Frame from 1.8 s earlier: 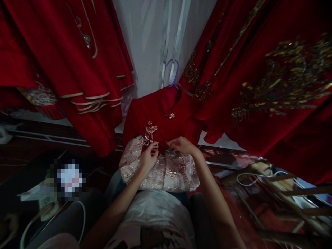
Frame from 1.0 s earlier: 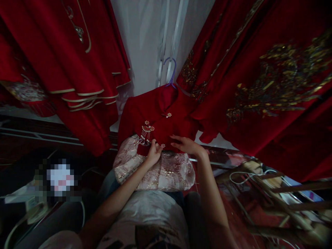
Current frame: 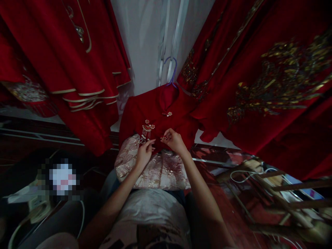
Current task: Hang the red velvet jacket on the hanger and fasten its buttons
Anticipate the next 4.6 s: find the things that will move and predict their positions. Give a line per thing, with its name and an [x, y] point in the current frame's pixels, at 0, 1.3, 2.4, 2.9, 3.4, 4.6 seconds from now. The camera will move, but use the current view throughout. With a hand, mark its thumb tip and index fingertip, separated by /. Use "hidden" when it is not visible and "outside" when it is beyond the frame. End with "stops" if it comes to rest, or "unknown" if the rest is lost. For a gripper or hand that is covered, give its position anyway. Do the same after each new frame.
red velvet jacket: [160, 123] [160, 123] [161, 122] [161, 122] [162, 123] [166, 127]
left hand: [152, 145]/[155, 140] [155, 145]/[155, 142] [154, 146]/[153, 143] [154, 144]/[152, 144] [150, 126]/[152, 125] [169, 117]/[169, 114]
right hand: [162, 140]/[165, 136] [158, 143]/[157, 141] [160, 144]/[159, 142] [156, 145]/[157, 143] [166, 153]/[165, 149] [175, 149]/[170, 144]

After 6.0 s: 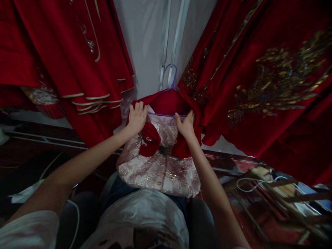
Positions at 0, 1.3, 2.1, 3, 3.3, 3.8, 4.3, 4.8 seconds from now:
red velvet jacket: [163, 105] [133, 135] stops
pink brocade dress: [162, 160] [163, 155] [162, 163] [165, 158] [164, 158] [162, 153] stops
left hand: [149, 115]/[148, 108] [139, 104]/[140, 105] [169, 127]/[169, 130] [175, 135]/[174, 137] [177, 127]/[179, 130] [127, 109]/[130, 111] [138, 100]/[141, 102] [139, 118]/[137, 119]
right hand: [175, 112]/[190, 109] [207, 107]/[206, 107] [197, 135]/[195, 137] [211, 112]/[209, 111] [194, 100]/[193, 101] [197, 101]/[197, 103] [195, 102]/[197, 105] [195, 103]/[196, 106]

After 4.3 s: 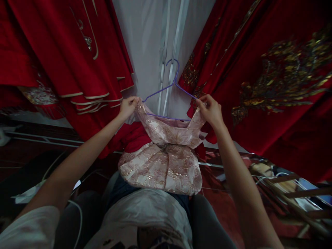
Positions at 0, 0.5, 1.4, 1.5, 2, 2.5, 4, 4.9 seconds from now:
red velvet jacket: [135, 136] [135, 136] [149, 117] [151, 119] [150, 117] [155, 112] [163, 113] [164, 125]
pink brocade dress: [164, 152] [165, 153] [168, 157] [168, 157] [164, 169] stops
left hand: [139, 99]/[141, 100] [139, 117]/[137, 118] [155, 84]/[154, 89] [159, 85]/[157, 90] [150, 94]/[150, 98] [150, 92]/[146, 97] [154, 101]/[155, 102] [168, 108]/[165, 111]
right hand: [197, 100]/[199, 103] [197, 101]/[197, 104] [196, 102]/[197, 104] [198, 100]/[198, 104] [170, 112]/[172, 113] [185, 104]/[183, 100] [174, 107]/[177, 107] [171, 111]/[174, 107]

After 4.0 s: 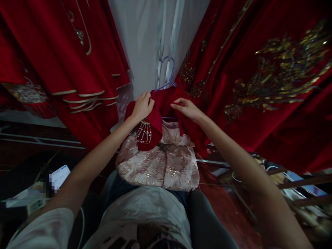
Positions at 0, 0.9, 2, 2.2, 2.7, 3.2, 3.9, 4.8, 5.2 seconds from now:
red velvet jacket: [161, 111] [162, 122] [162, 126] [163, 126] [163, 126] [163, 126] [164, 127] [165, 127] [162, 125]
left hand: [151, 99]/[152, 100] [165, 106]/[163, 109] [166, 116]/[162, 109] [167, 117]/[163, 109] [166, 118]/[165, 110] [168, 117]/[168, 113] [169, 118]/[170, 114] [169, 118]/[172, 115] [163, 119]/[168, 114]
right hand: [171, 105]/[174, 105] [169, 109]/[171, 105] [170, 114]/[169, 112] [169, 115]/[169, 111] [170, 114]/[169, 110] [170, 114]/[175, 109] [171, 115]/[175, 110] [170, 115]/[174, 109] [164, 126]/[170, 112]

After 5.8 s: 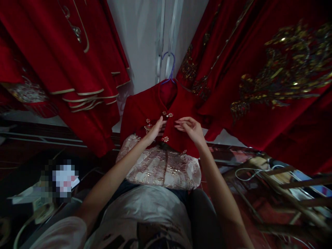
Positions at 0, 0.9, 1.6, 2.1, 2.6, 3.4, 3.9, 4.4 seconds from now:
red velvet jacket: [166, 124] [162, 120] [161, 115] [160, 114] [160, 114] [159, 118] stops
left hand: [162, 118]/[170, 125] [154, 127]/[148, 121] [146, 123]/[144, 120] [149, 124]/[149, 122] [151, 125]/[149, 123] [155, 146]/[142, 134] unknown
right hand: [180, 122]/[180, 120] [162, 130]/[166, 126] [152, 124]/[152, 120] [154, 124]/[153, 121] [154, 122]/[153, 120] [165, 141]/[165, 139] [163, 142]/[166, 140] [162, 143]/[164, 141]

